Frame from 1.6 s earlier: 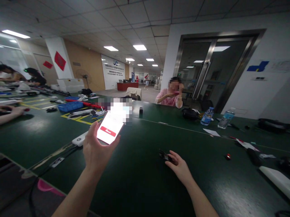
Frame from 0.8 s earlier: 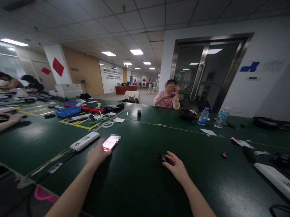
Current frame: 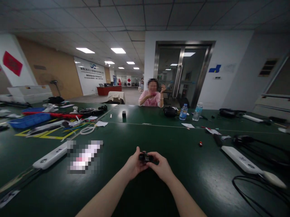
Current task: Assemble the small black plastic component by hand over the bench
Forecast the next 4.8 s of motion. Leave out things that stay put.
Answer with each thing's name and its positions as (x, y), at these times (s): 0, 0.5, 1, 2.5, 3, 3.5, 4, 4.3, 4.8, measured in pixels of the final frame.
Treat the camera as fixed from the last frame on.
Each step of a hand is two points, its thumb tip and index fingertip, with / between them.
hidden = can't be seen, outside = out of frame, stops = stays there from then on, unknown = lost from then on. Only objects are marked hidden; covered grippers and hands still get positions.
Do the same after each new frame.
tiny dark metallic insert: hidden hidden hidden (164, 149) (155, 155) hidden hidden hidden hidden
left hand: (140, 147)/(146, 152) (141, 152)/(148, 151) (141, 153)/(148, 149) unknown
right hand: (148, 164)/(147, 155) (148, 165)/(146, 158) (147, 164)/(146, 157) (163, 151)/(163, 147) (155, 157)/(155, 152) (146, 164)/(143, 159) (150, 162)/(147, 152) (150, 162)/(150, 151) (151, 160)/(150, 151)

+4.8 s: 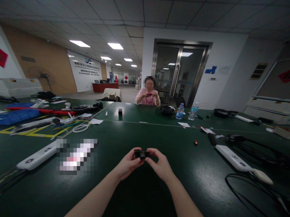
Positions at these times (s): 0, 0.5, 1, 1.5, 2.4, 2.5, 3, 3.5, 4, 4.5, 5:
tiny dark metallic insert: hidden hidden hidden hidden (155, 152) (158, 150) (164, 146) (148, 156) hidden hidden hidden
left hand: (140, 160)/(141, 149) (141, 161)/(141, 151) (141, 162)/(142, 152) (142, 162)/(143, 152) (140, 160)/(140, 149) (140, 160)/(140, 149) (140, 161)/(140, 149) (141, 162)/(141, 151) (143, 165)/(143, 153) (138, 153)/(142, 150) (139, 157)/(140, 148)
right hand: (147, 159)/(147, 150) (145, 161)/(144, 154) (145, 162)/(144, 155) (145, 163)/(144, 158) (154, 154)/(153, 149) (156, 152)/(155, 148) (162, 149)/(163, 143) (147, 160)/(146, 155) (145, 164)/(142, 159) (146, 162)/(145, 153) (148, 159)/(146, 150)

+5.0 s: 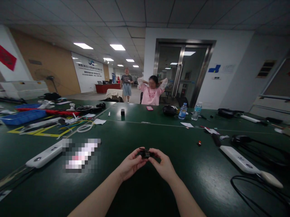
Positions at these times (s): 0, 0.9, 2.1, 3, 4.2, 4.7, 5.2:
tiny dark metallic insert: hidden hidden hidden hidden (166, 148) (152, 155) hidden
left hand: (142, 157)/(143, 148) (144, 158)/(143, 147) (145, 162)/(144, 150) (145, 162)/(144, 151) (143, 160)/(142, 148) (144, 161)/(143, 149) (145, 163)/(144, 152)
right hand: (151, 159)/(148, 150) (150, 159)/(150, 151) (149, 161)/(148, 153) (150, 160)/(148, 155) (164, 150)/(164, 146) (151, 158)/(151, 153) (148, 164)/(146, 158)

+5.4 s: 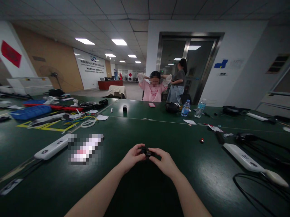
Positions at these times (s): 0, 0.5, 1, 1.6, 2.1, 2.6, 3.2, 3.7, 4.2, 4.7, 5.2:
tiny dark metallic insert: hidden hidden hidden hidden hidden hidden hidden hidden hidden (156, 148) (169, 142)
right hand: (152, 158)/(149, 148) (152, 155)/(150, 148) (152, 154)/(151, 147) (153, 153)/(151, 146) (153, 153)/(151, 147) (153, 153)/(151, 147) (150, 156)/(148, 150) (150, 157)/(148, 150) (150, 157)/(148, 151) (156, 150)/(155, 146) (168, 143)/(167, 141)

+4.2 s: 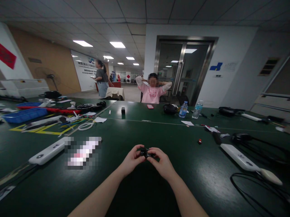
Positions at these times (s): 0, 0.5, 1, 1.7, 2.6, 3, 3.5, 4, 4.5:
tiny dark metallic insert: hidden (154, 149) (167, 143) (172, 142) (150, 153) hidden hidden hidden hidden
right hand: (149, 159)/(147, 153) (155, 152)/(153, 148) (167, 145)/(166, 142) (170, 144)/(171, 139) (150, 157)/(149, 152) (149, 159)/(147, 153) (148, 161)/(146, 150) (151, 157)/(147, 150) (152, 156)/(148, 148)

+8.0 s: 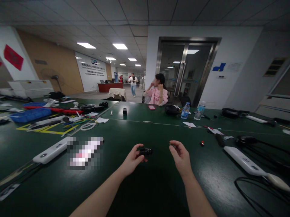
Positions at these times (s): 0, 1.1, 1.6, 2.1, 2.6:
tiny dark metallic insert: (171, 145) (157, 152) hidden hidden hidden
right hand: (170, 146)/(169, 143) (157, 155)/(156, 151) (150, 161)/(149, 156) (152, 160)/(150, 148) (153, 158)/(152, 149)

